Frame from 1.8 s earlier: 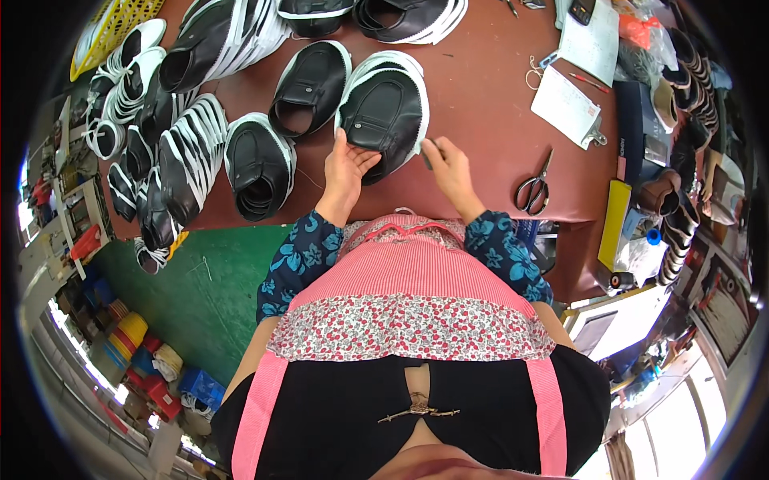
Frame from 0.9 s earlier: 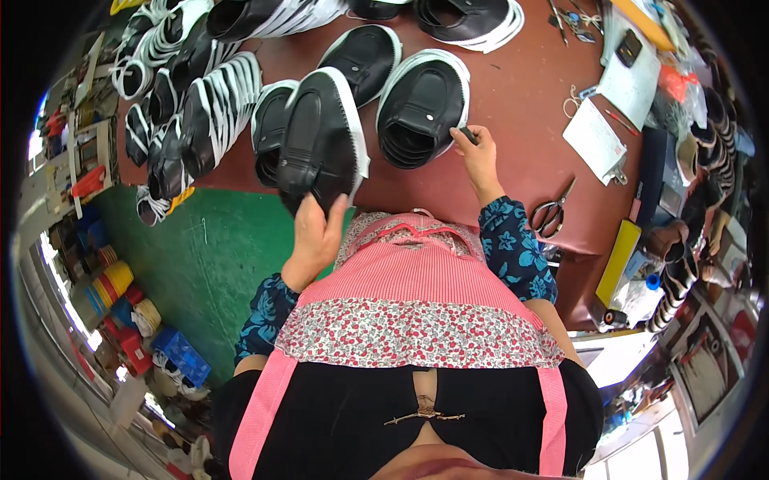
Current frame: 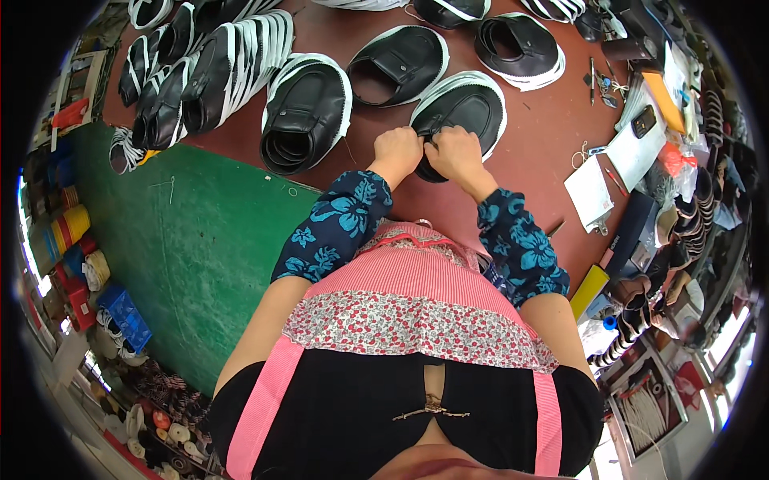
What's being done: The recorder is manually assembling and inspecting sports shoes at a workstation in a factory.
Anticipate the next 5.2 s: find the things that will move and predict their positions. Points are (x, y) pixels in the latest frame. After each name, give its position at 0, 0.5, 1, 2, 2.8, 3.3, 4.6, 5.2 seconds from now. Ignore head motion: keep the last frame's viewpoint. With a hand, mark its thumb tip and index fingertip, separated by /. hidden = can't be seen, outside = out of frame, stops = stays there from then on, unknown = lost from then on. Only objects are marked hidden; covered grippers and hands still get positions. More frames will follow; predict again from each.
small dark hand tool: (488, 143) (500, 149) (499, 159) (503, 126) (494, 157) (477, 209) (474, 173) (485, 162)
black shoe upper with white trim: (460, 120) (457, 123) (386, 123) (384, 49) (378, 70) (387, 97) (419, 95) (418, 92)
black shoe upper with white trim: (398, 66) (398, 66) (398, 66) (410, 50) (404, 61) (415, 93) hidden hidden
black shoe upper with white trim: (451, 10) (451, 10) (451, 10) (451, 10) (404, 62) (414, 93) hidden hidden
black shoe upper with white trim: hidden hidden (461, 121) (461, 121) (468, 96) (454, 140) (469, 140) (471, 137)
left hand: (419, 137)/(407, 141) (440, 161)/(424, 156) (394, 159)/(394, 146) (398, 69)/(394, 57) (404, 92)/(402, 65) (415, 107)/(415, 91) (462, 147)/(444, 125) (463, 146)/(444, 124)
right hand: (426, 142)/(439, 144) (500, 135)/(496, 147) (509, 146)/(496, 153) (496, 117)/(501, 118) (505, 147)/(496, 153) (484, 195)/(477, 199) (471, 167)/(472, 178) (479, 154)/(481, 161)

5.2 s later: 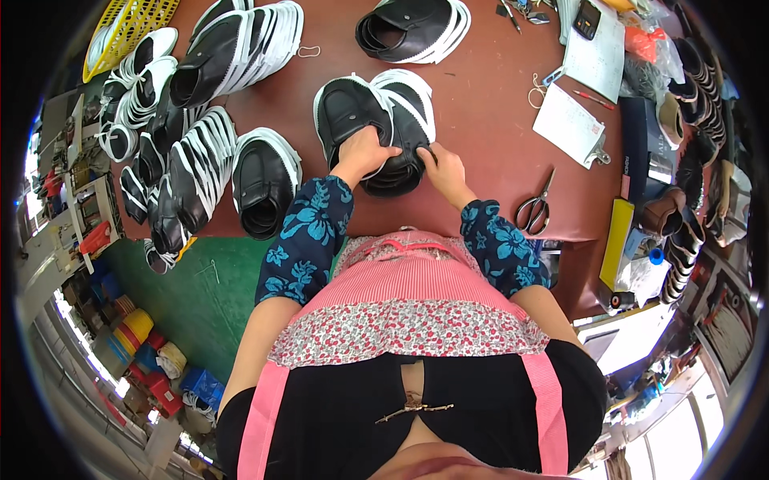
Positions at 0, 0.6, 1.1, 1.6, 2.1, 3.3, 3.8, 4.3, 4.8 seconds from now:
small dark hand tool: (430, 155) (431, 141) (431, 131) hidden hidden (458, 105) (435, 169) (450, 174) (424, 165)
black shoe upper with white trim: (352, 119) (351, 121) (317, 69) (317, 79) (317, 79) (317, 79) (317, 79) hidden hidden
black shoe upper with white trim: (407, 138) (403, 138) (376, 143) (380, 143) (382, 144) (381, 146) (351, 134) (313, 81) (313, 81)
black shoe upper with white trim: hidden hidden hidden hidden hidden hidden (388, 153) (388, 153) (394, 137)
left hand: (398, 151)/(377, 140) (398, 153)/(377, 140) (327, 107)/(311, 91) (346, 150)/(359, 151) (347, 148)/(358, 157) (336, 150)/(335, 152) (352, 174)/(344, 170) (359, 150)/(358, 154) (404, 152)/(407, 166)
right hand: (419, 151)/(428, 155) (424, 137)/(433, 145) (416, 126)/(429, 138) (351, 139)/(367, 140) (357, 146)/(375, 145) (451, 97)/(455, 106) (434, 152)/(434, 169) (453, 160)/(448, 173) (422, 163)/(423, 178)

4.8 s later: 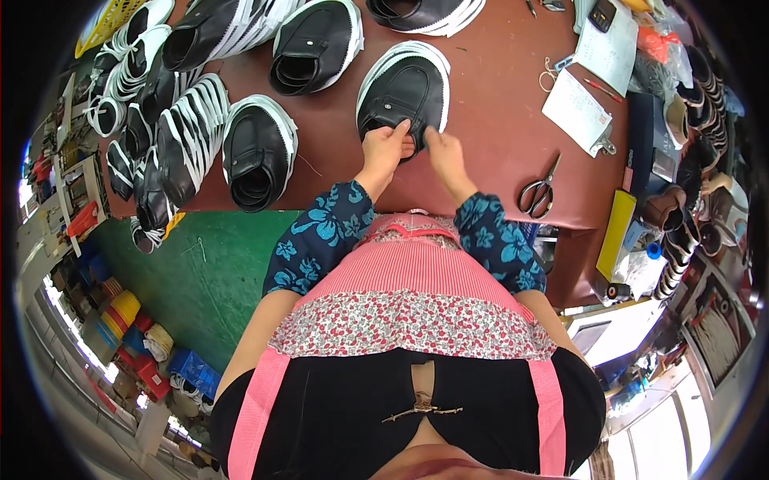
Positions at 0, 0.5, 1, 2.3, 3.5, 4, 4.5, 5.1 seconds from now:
small dark hand tool: (428, 136) (435, 153) hidden (470, 118) hidden hidden hidden hidden
black shoe upper with white trim: (401, 101) (395, 106) (410, 112) (330, 133) (256, 159) stops
left hand: (408, 120)/(410, 136) (405, 129)/(408, 146) (429, 141)/(417, 151) (314, 150)/(330, 143) (418, 96)/(418, 71) (416, 95)/(417, 70) (420, 91)/(422, 67) (414, 93)/(415, 68)
right hand: (426, 133)/(426, 150) (433, 139)/(435, 156) (396, 97)/(410, 101) (475, 104)/(465, 111) (440, 58)/(449, 70) (426, 77)/(435, 87) (429, 75)/(440, 85) (433, 120)/(440, 135)

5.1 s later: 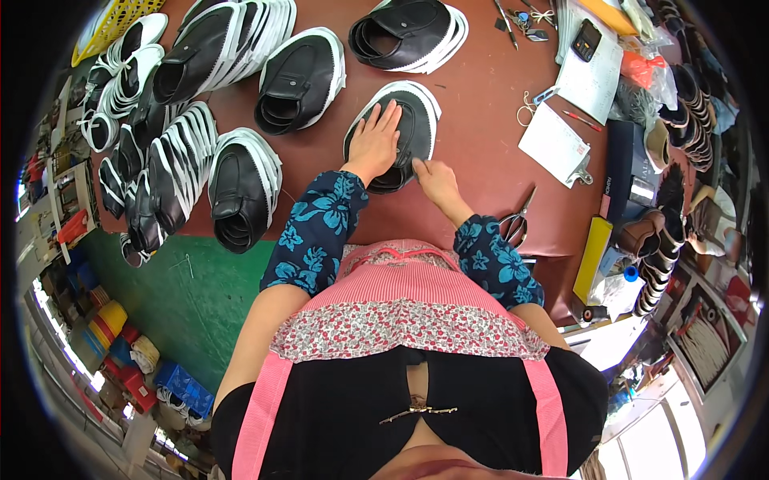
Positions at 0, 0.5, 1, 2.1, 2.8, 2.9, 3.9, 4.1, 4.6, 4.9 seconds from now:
small dark hand tool: hidden hidden hidden (442, 137) hidden hidden (474, 160) (468, 162) (463, 177) (465, 176)
black shoe upper with white trim: (392, 137) (392, 137) (392, 137) (394, 135) (302, 81) stops
black shoe upper with white trim: hidden hidden hidden hidden (418, 151) (417, 151) (372, 171) (331, 202) (392, 189) (381, 174)
right hand: (414, 160)/(421, 173) (415, 142)/(420, 157) (410, 166)/(415, 178) (432, 128)/(440, 139) (379, 165)/(393, 167) (380, 170)/(395, 172) (478, 147)/(468, 158) (472, 148)/(462, 156) (465, 162)/(456, 171) (478, 166)/(464, 168)

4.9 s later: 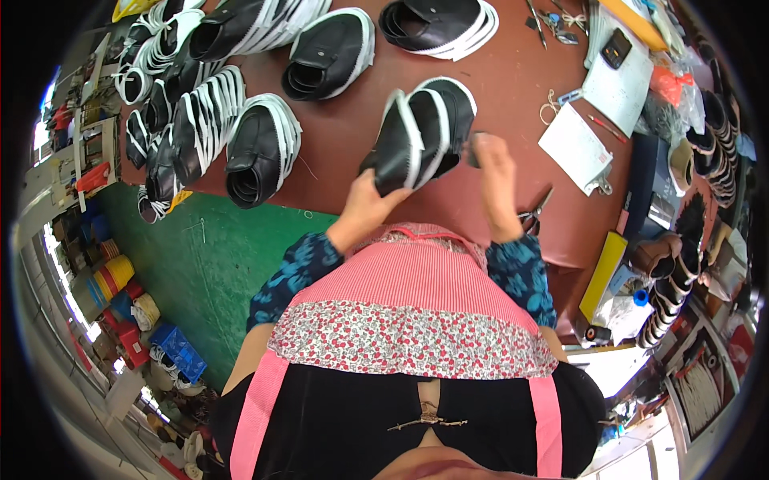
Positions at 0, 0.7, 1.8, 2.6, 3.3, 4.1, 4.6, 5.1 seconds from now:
small dark hand tool: (473, 151) (623, 427) hidden hidden hidden hidden hidden (449, 165)
black shoe upper with white trim: (393, 146) (321, 47) stops
black shoe upper with white trim: (455, 114) (455, 114) (425, 138) (412, 128) (317, 69) (250, 147) (257, 134) (258, 142)
black shoe upper with white trim: (436, 25) (436, 25) (436, 25) (436, 25) (436, 25) (433, 114) (426, 138) (427, 131)
left hand: (405, 191)/(391, 167) (355, 95)/(341, 87) (400, 139)/(409, 150) (423, 166)/(430, 152) (296, 136)/(310, 119) (258, 194)/(251, 192) (278, 158)/(267, 162) (433, 168)/(426, 173)
right hand: (487, 142)/(474, 145) (632, 463)/(624, 474) (409, 151)/(420, 165) (434, 128)/(438, 127) (433, 62)/(435, 68) (424, 181)/(429, 176) (428, 204)/(437, 195) (447, 156)/(452, 168)

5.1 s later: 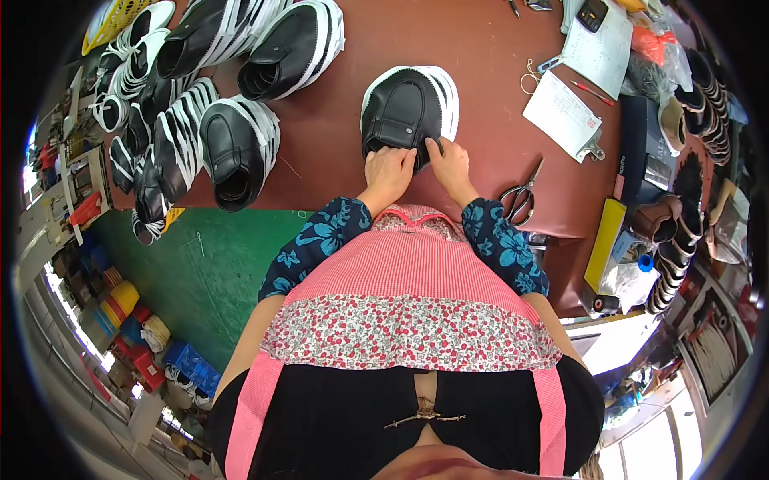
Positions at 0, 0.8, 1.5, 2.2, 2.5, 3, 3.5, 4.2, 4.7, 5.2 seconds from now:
small dark hand tool: (431, 149) (467, 149) (463, 150) (467, 151) (466, 142) (466, 127) (461, 155) hidden hidden hidden
black shoe upper with white trim: (405, 118) (326, 139) (285, 69) (298, 46) stops
black shoe upper with white trim: hidden (416, 125) (416, 125) (413, 122) (417, 121) (391, 124) (338, 134) (317, 140) stops
black shoe upper with white trim: hidden hidden hidden hidden hidden (435, 115) (435, 115) (412, 107) (395, 104) (389, 119)
left hand: (414, 154)/(408, 160) (318, 165)/(328, 155) (310, 123)/(296, 110) (388, 145)/(398, 156) (396, 138)/(405, 140) (354, 140)/(368, 139) (326, 149)/(338, 136) (404, 138)/(412, 144) (393, 125)/(397, 124) (388, 135)/(393, 137)
right hand: (428, 140)/(435, 152) (472, 135)/(461, 140) (466, 136)/(456, 144) (461, 144)/(458, 152) (400, 122)/(410, 130) (462, 116)/(457, 125) (465, 140)/(455, 148) (427, 112)/(429, 126) (402, 106)/(412, 117) (367, 126)/(383, 134)

